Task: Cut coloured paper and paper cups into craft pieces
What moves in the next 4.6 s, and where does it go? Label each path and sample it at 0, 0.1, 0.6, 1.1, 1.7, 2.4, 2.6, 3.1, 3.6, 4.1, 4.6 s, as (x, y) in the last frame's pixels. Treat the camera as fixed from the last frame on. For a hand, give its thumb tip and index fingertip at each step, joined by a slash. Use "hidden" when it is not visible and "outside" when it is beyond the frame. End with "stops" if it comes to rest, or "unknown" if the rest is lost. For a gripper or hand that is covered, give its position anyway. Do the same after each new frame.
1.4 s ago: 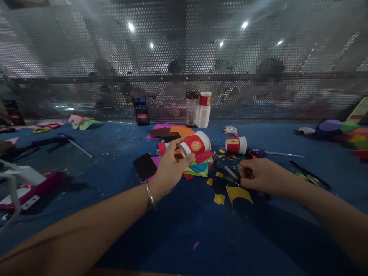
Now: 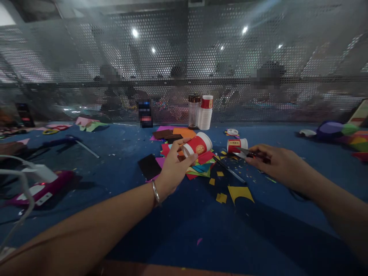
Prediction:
red and white paper cup: (197, 146) (198, 145) (206, 149) (211, 155) (210, 152) (207, 151) (207, 150) (208, 151) (215, 157) (214, 155) (217, 155)
slim craft knife: (252, 155) (252, 155) (228, 162) (224, 167) (222, 172) (222, 174) (222, 174) (224, 175) (223, 176) (226, 179) (223, 174)
left hand: (197, 154)/(190, 141) (197, 152)/(191, 142) (206, 162)/(200, 143) (209, 164)/(202, 149) (210, 164)/(200, 147) (209, 165)/(198, 147) (209, 164)/(198, 147) (210, 165)/(198, 152) (220, 171)/(206, 160) (219, 171)/(203, 158) (213, 164)/(205, 156)
right hand: (246, 158)/(247, 158) (242, 159)/(248, 163) (223, 165)/(224, 170) (218, 167)/(216, 175) (216, 165)/(223, 180) (217, 166)/(225, 180) (217, 166)/(222, 179) (218, 165)/(223, 180) (215, 166)/(221, 180) (216, 164)/(216, 178) (219, 163)/(220, 176)

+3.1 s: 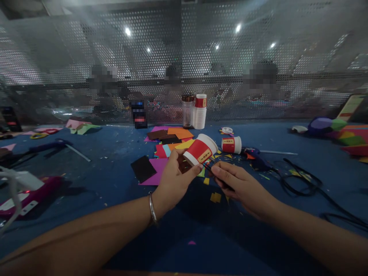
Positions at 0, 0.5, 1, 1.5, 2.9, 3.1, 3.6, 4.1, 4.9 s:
red and white paper cup: (201, 150) (207, 157) (206, 155) (209, 154) (209, 154) (209, 154) (209, 153) (210, 154) (211, 155)
left hand: (202, 165)/(191, 152) (212, 171)/(198, 160) (212, 171)/(195, 158) (205, 164)/(197, 156) (204, 167)/(199, 156) (206, 168)/(200, 156) (206, 167)/(198, 156) (205, 164)/(198, 155) (208, 173)/(201, 156)
right hand: (209, 165)/(216, 180) (207, 166)/(214, 179) (208, 164)/(209, 178) (210, 163)/(212, 176) (211, 167)/(213, 177) (212, 167)/(218, 181) (212, 166)/(218, 181) (212, 164)/(213, 177) (212, 166)/(216, 181)

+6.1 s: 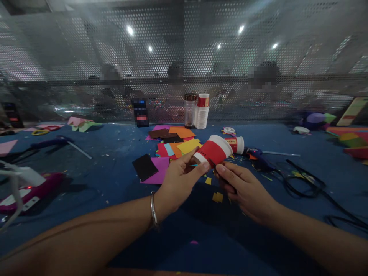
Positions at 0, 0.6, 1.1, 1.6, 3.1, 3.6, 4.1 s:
left hand: (211, 163)/(210, 155) (211, 163)/(211, 159) (211, 164)/(208, 151) (209, 168)/(203, 146) (205, 157)/(208, 155) (209, 162)/(211, 156) (209, 161)/(209, 150)

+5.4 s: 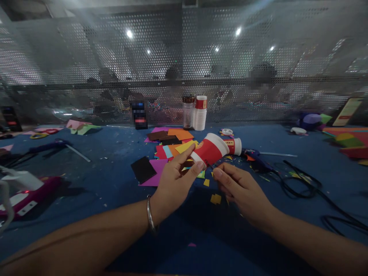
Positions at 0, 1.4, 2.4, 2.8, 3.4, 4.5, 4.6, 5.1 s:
left hand: (204, 163)/(197, 145) (210, 167)/(210, 155) (209, 171)/(203, 148) (212, 170)/(200, 153) (208, 164)/(203, 158) (209, 170)/(202, 158) (210, 170)/(201, 157) (207, 161)/(206, 157)

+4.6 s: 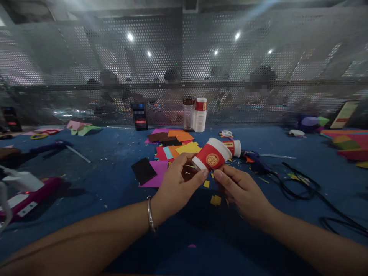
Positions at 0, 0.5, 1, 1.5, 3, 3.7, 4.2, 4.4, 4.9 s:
left hand: (210, 171)/(201, 159) (207, 163)/(206, 159) (207, 164)/(206, 155) (209, 166)/(207, 154) (209, 168)/(200, 154) (210, 169)/(200, 153) (210, 171)/(199, 152) (209, 171)/(199, 151) (212, 175)/(199, 152)

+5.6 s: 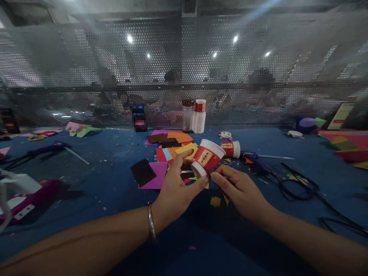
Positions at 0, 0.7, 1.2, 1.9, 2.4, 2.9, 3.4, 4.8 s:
red and white paper cup: (208, 158) (215, 163) stops
red and white paper cup base: hidden (201, 167) (202, 171) (208, 180) (208, 180) (208, 182) (211, 172) (199, 181)
slim craft knife: (214, 176) (222, 170) (222, 170) (228, 174) (229, 176) (230, 175) (230, 173) (236, 163)
left hand: (208, 176)/(193, 153) (203, 173)/(193, 152) (197, 172)/(201, 160) (201, 181)/(207, 169) (200, 182)/(207, 169) (201, 183)/(208, 169) (212, 184)/(205, 163) (203, 176)/(199, 178)
right hand: (211, 172)/(215, 187) (215, 165)/(218, 177) (214, 172)/(216, 174) (217, 174)/(220, 179) (217, 175)/(221, 179) (220, 175)/(223, 183) (216, 173)/(220, 177) (225, 162)/(226, 166)

